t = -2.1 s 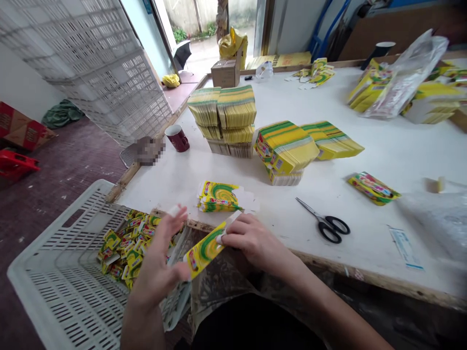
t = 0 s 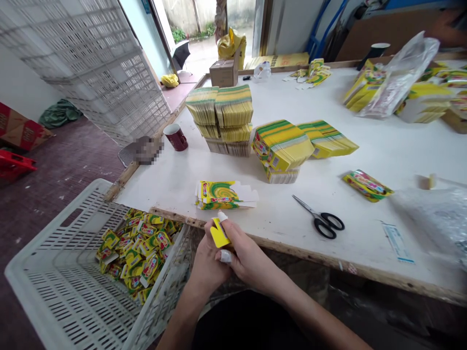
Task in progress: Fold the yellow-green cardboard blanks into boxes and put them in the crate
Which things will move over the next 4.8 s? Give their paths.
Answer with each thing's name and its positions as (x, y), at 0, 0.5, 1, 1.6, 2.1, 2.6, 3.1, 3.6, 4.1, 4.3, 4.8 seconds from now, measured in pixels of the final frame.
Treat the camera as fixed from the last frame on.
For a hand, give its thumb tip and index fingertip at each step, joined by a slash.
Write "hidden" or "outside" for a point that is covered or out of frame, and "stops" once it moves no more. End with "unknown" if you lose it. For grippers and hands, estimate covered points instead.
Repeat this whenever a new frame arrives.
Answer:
yellow-green cardboard box blank: (219, 235) (219, 236) (224, 235) (230, 236) (226, 233) (222, 245) (222, 242) (227, 236) (219, 235) (169, 224) hidden
yellow-green cardboard box blank: (223, 193) (223, 193) (223, 193) (223, 193) (223, 193) (223, 193) (223, 193) (223, 193) (223, 193) (222, 193) (209, 200)
left hand: (231, 247)/(225, 224) (222, 245)/(214, 222) (220, 246)/(217, 223) (222, 246)/(223, 223) (221, 244)/(220, 220) (226, 259)/(227, 230) (226, 254)/(225, 229) (223, 249)/(223, 223) (220, 245)/(212, 219) (186, 231)/(158, 218) (183, 238)/(180, 211)
right hand: (221, 246)/(214, 223) (223, 247)/(215, 222) (230, 221)/(221, 222) (234, 214)/(225, 224) (234, 232)/(228, 211) (236, 253)/(228, 249) (242, 245)/(225, 245) (230, 248)/(224, 228) (221, 241)/(220, 211) (222, 220)/(225, 195) (225, 214)/(223, 193)

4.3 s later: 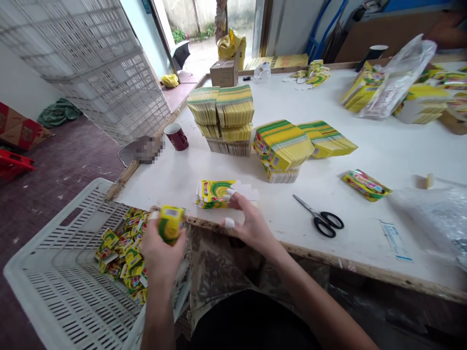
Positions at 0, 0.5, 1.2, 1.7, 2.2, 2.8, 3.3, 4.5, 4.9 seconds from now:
yellow-green cardboard box blank: (223, 193) (210, 199) (202, 231) (214, 224) (210, 219) (213, 225) (223, 227) stops
left hand: (186, 230)/(159, 217) (184, 236)/(181, 210) (190, 227)/(190, 223) (226, 238)/(211, 213) (222, 230)/(200, 213) (230, 237)/(197, 212) (228, 237)/(215, 222) (225, 236)/(215, 216) (227, 235)/(218, 218)
right hand: (222, 219)/(225, 194) (226, 214)/(223, 193) (215, 235)/(210, 231) (224, 232)/(213, 230) (230, 226)/(232, 212) (238, 225)/(224, 225) (223, 225)/(218, 210) (228, 226)/(221, 212) (230, 225)/(218, 215)

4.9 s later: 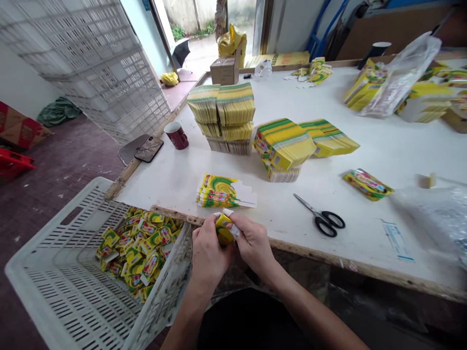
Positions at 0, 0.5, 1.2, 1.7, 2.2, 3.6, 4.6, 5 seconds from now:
yellow-green cardboard box blank: (225, 228) (225, 228) (228, 236) (230, 243) (231, 236) hidden hidden hidden
yellow-green cardboard box blank: (225, 191) (225, 191) (225, 191) (225, 191) (225, 191) (186, 229) (208, 222) (205, 225)
left hand: (228, 234)/(219, 216) (229, 237)/(217, 215) (232, 251)/(224, 217) (237, 261)/(231, 236) (233, 254)/(231, 226) (163, 226)/(190, 218) (208, 225)/(207, 219) (197, 221)/(198, 221)
right hand: (232, 224)/(219, 214) (232, 223)/(222, 215) (232, 247)/(222, 226) (243, 247)/(229, 247) (233, 249)/(224, 226) (204, 265)/(202, 232) (219, 237)/(231, 232) (218, 235)/(217, 238)

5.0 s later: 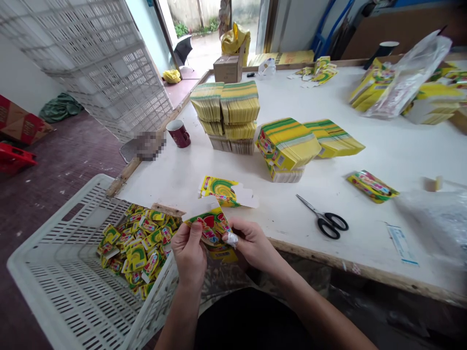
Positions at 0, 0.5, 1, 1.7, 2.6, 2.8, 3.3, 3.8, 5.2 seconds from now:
yellow-green cardboard box blank: (209, 225) (219, 214) (230, 225) (237, 233) (227, 226) (226, 226) (227, 226) (234, 228) (226, 232)
left hand: (200, 220)/(200, 220) (220, 242)/(186, 208) (234, 238)/(220, 215) (238, 246)/(228, 216) (226, 234)/(217, 213) (228, 234)/(214, 213) (225, 235)/(216, 212) (230, 239)/(225, 218) (232, 238)/(219, 215)
right hand: (221, 234)/(219, 237) (239, 220)/(227, 220) (241, 223)/(243, 196) (238, 220)/(224, 213) (237, 225)/(239, 225) (239, 233)/(241, 228) (234, 228)/(234, 221) (243, 210)/(232, 217) (230, 239)/(217, 220)

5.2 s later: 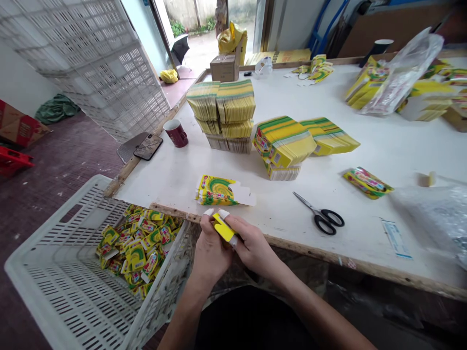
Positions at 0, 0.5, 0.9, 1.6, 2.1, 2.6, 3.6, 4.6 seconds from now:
right hand: (228, 236)/(215, 218) (227, 237)/(218, 217) (236, 220)/(230, 211) (242, 230)/(222, 218) (237, 236)/(227, 233) (240, 235)/(226, 219) (234, 223)/(230, 203) (238, 216)/(229, 208)

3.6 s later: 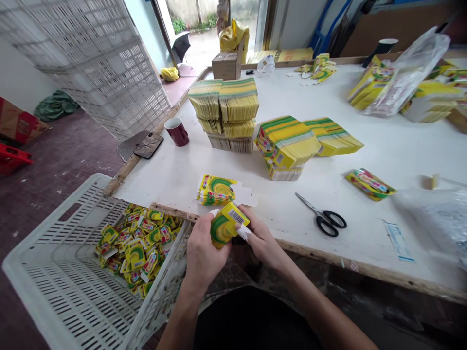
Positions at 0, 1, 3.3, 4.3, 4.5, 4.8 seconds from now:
yellow-green cardboard box blank: (223, 190) (223, 190) (179, 238) (207, 223) (209, 223) (218, 236)
left hand: (226, 235)/(215, 215) (228, 239)/(223, 217) (169, 236)/(194, 220) (223, 231)/(207, 213) (224, 230)/(204, 210) (234, 243)/(212, 217)
right hand: (235, 224)/(231, 204) (239, 217)/(230, 209) (199, 256)/(201, 228) (232, 235)/(223, 227) (233, 227)/(236, 211) (230, 214)/(224, 219)

